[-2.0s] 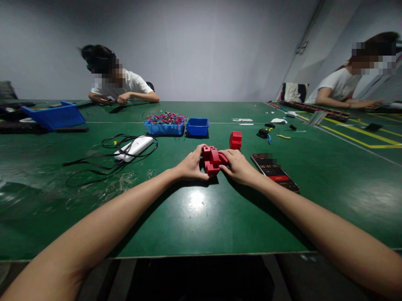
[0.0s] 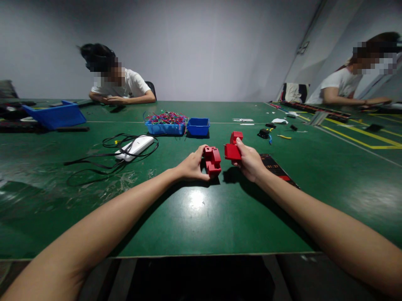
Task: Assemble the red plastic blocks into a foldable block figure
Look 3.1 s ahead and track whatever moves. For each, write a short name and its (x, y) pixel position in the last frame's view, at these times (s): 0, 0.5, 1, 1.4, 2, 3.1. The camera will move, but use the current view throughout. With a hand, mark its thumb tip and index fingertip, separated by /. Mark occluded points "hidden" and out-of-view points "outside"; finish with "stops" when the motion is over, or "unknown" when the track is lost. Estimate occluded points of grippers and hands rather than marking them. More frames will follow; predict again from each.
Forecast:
right hand: (234, 137)/(231, 149) (231, 139)/(230, 149) (227, 145)/(229, 147) (226, 146)/(229, 147) (230, 140)/(231, 150) (224, 147)/(227, 150)

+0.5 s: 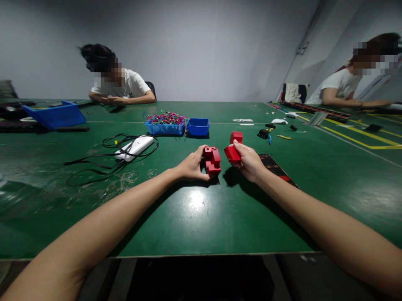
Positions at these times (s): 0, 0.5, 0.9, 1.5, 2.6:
right hand: (231, 139)/(230, 149) (227, 145)/(228, 147) (226, 146)/(229, 147) (230, 140)/(231, 150) (224, 148)/(227, 150)

